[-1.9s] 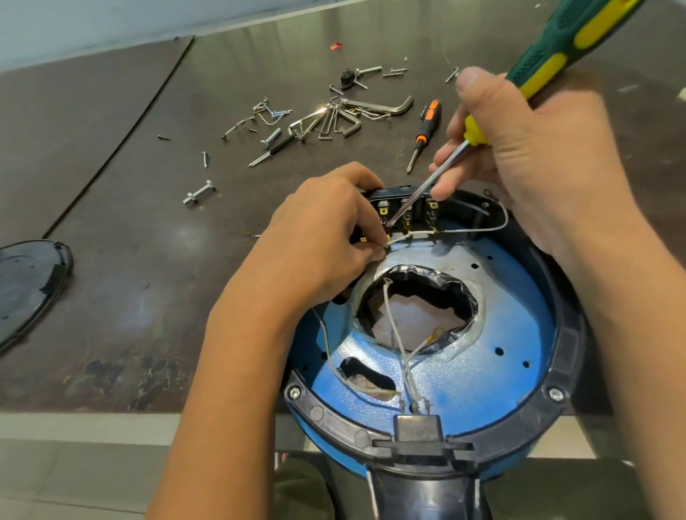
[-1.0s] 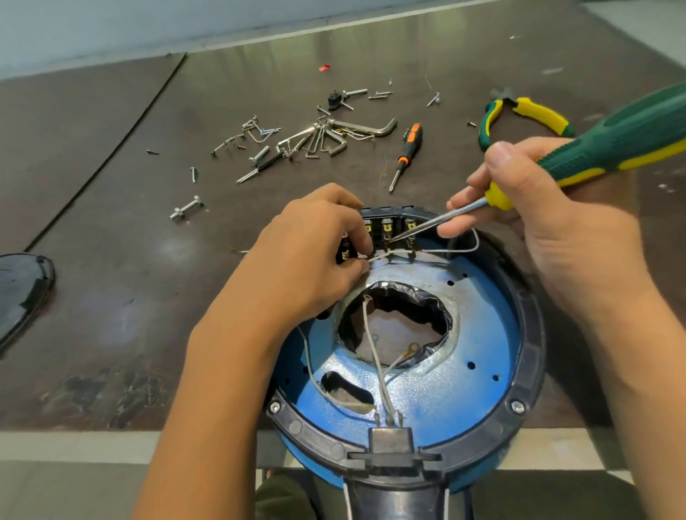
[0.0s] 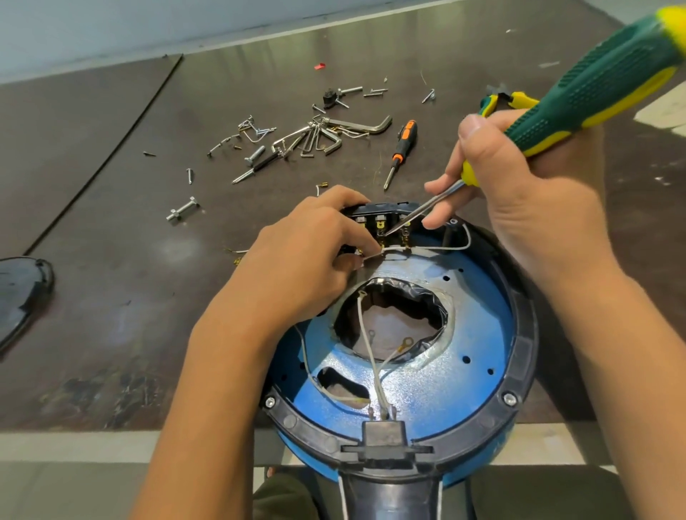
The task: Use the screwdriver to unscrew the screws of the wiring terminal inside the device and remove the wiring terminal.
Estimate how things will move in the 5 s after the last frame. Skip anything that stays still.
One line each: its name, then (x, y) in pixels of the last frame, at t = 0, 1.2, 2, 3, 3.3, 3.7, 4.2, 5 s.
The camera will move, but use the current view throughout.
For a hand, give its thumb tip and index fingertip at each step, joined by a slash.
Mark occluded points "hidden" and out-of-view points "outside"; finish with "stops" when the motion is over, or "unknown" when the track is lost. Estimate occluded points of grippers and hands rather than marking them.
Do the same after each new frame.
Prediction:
green and yellow screwdriver: (521, 137) (518, 110) (515, 109) (512, 110) (528, 105) (576, 130) (569, 175) (564, 182)
white wire with brass terminals: (379, 253) (381, 255) (383, 255) (381, 259) (382, 260) (380, 258) (387, 253) (404, 248)
left hand: (358, 252)/(389, 250) (355, 255)/(390, 247) (358, 255)/(391, 249) (361, 262)/(394, 258) (355, 260)/(388, 261) (361, 263)/(386, 262) (371, 253)/(400, 240) (375, 260)/(411, 242)
right hand: (457, 119)/(460, 167) (464, 104)/(457, 157) (471, 101)/(462, 149) (462, 107)/(456, 152) (478, 95)/(466, 148) (511, 97)/(495, 155) (497, 147)/(479, 181) (488, 146)/(482, 195)

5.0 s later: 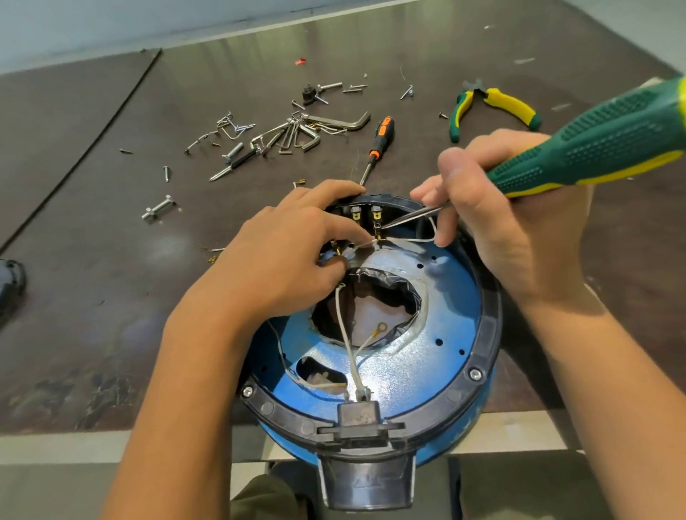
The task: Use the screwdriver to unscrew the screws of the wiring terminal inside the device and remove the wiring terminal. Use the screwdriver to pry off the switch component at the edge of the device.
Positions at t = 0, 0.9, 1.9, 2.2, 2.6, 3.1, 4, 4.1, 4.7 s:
green and yellow screwdriver: (514, 178) (507, 111) (538, 122) (540, 110) (502, 141) (538, 209) (501, 204) (505, 202) (494, 201)
round blue and black appliance base: (368, 330) (367, 327) (367, 328) (367, 328) (367, 328) (348, 319) (273, 290) (269, 291) (257, 276)
white wire with brass terminals: (363, 244) (361, 249) (353, 249) (345, 219) (293, 256) (293, 256) (293, 256) (293, 256) hidden
left hand: (346, 256)/(381, 238) (353, 252)/(382, 238) (362, 256)/(367, 252) (357, 225)/(366, 215) (339, 262)/(351, 194) (432, 430)/(417, 384) (282, 363)/(268, 366) (221, 371)/(246, 369) (361, 269)/(339, 246)
right hand: (443, 143)/(441, 191) (453, 95)/(453, 136) (476, 103)/(474, 150) (477, 87)/(465, 139) (424, 110)/(428, 155) (475, 167)/(455, 211) (438, 174)/(417, 200) (442, 170)/(420, 195) (433, 169)/(413, 191)

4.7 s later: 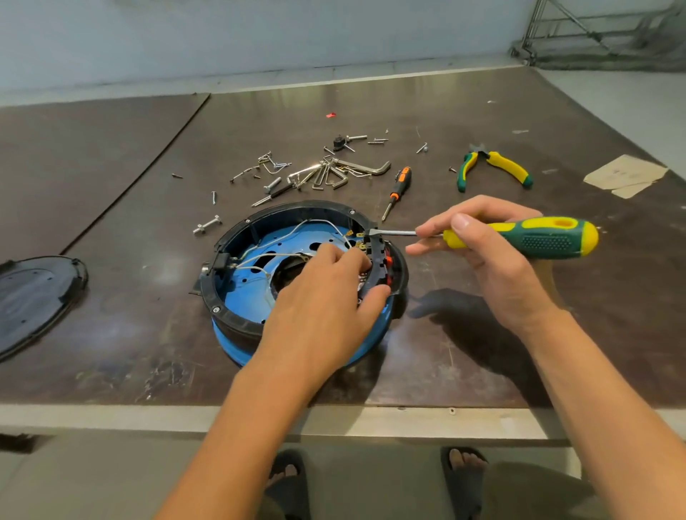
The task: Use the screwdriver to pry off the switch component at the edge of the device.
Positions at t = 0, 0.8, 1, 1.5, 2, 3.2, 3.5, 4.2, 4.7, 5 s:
green and yellow screwdriver: (495, 237) (510, 230) (513, 228) (510, 230) (551, 263) (527, 283) (533, 300) (514, 257) (503, 251) (506, 254)
round blue and black appliance base: (303, 283) (316, 268) (314, 266) (316, 265) (331, 275) (333, 268) stops
left hand: (390, 282)/(371, 264) (334, 315)/(335, 271) (310, 308)/(342, 278) (386, 293)/(375, 266) (399, 306)/(383, 286) (401, 297)/(380, 281) (396, 297)/(376, 283) (400, 300)/(374, 273) (383, 280)/(379, 280) (367, 271)/(368, 288)
right hand: (451, 211)/(435, 226) (471, 212)/(456, 224) (473, 213)/(456, 224) (475, 214)/(467, 226) (509, 261)/(514, 256) (497, 262)/(489, 259) (493, 274)/(488, 275) (473, 234)/(469, 252) (463, 229)/(462, 252) (467, 229)/(461, 251)

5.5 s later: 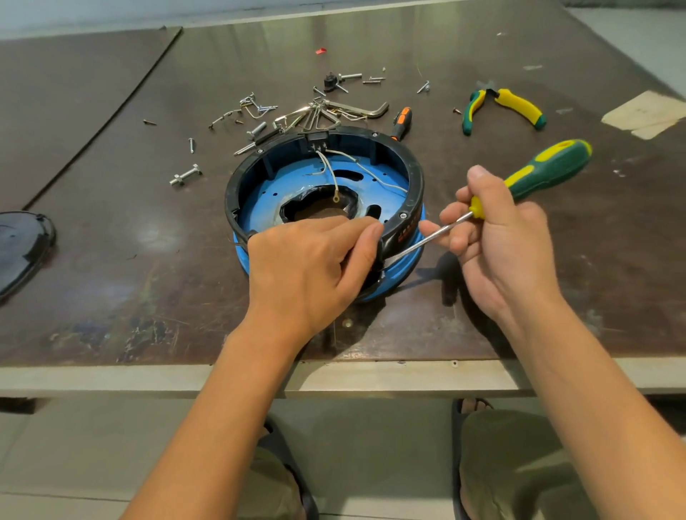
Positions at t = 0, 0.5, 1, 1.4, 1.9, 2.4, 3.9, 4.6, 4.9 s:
green and yellow screwdriver: (499, 195) (506, 211) (547, 201) (551, 209) (507, 187) (527, 205) (495, 201) (529, 201) (512, 205)
left hand: (371, 216)/(370, 238) (368, 214)/(366, 241) (365, 213)/(364, 231) (366, 214)/(360, 234) (368, 216)/(365, 233) (364, 213)/(356, 238) (361, 218)/(363, 237) stops
right hand: (470, 169)/(457, 196) (472, 182)/(454, 203) (524, 164)/(500, 187) (512, 178)/(495, 196) (478, 161)/(472, 178) (497, 189)/(485, 198) (464, 181)/(466, 200) (493, 178)/(484, 205) (480, 187)/(478, 207)

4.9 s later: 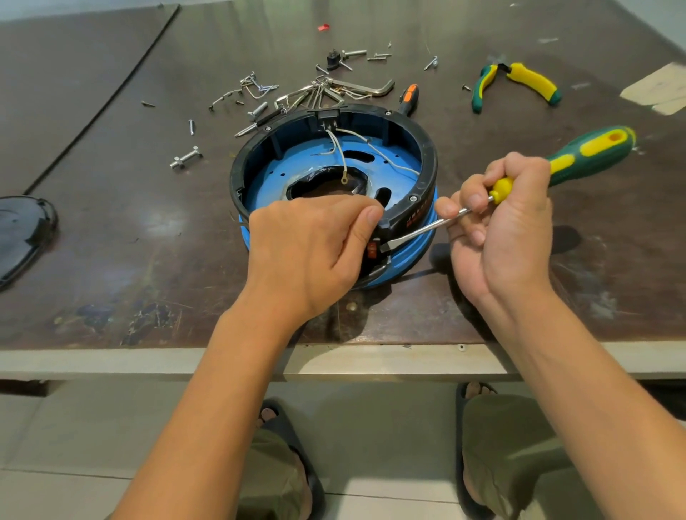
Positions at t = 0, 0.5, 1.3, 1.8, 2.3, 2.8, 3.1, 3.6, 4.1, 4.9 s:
green and yellow screwdriver: (525, 181) (548, 194) (545, 192) (509, 193) (536, 190) (503, 205) (517, 195) (521, 191) (537, 192) (542, 193)
right hand: (491, 164)/(489, 184) (509, 175)/(494, 193) (504, 173)/(498, 187) (491, 165)/(479, 183) (523, 153)/(499, 181) (493, 170)/(482, 192) (506, 162)/(487, 181) (504, 158)/(488, 183) (509, 161)/(498, 179) (512, 175)/(503, 184)

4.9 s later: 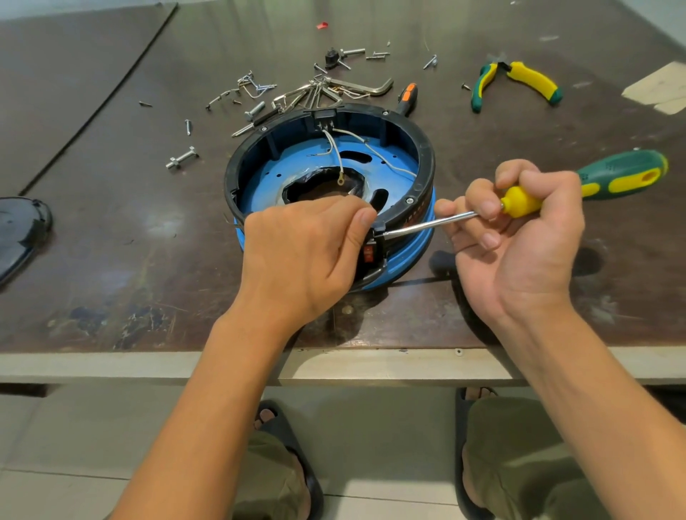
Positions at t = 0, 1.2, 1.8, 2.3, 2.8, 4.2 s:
green and yellow screwdriver: (541, 195) (507, 196) (550, 190) (548, 196) (560, 280) (567, 233)
right hand: (510, 176)/(501, 186) (485, 162)/(480, 186) (507, 160)/(494, 176) (515, 159)/(502, 186) (527, 230)/(506, 255) (517, 193)/(499, 228)

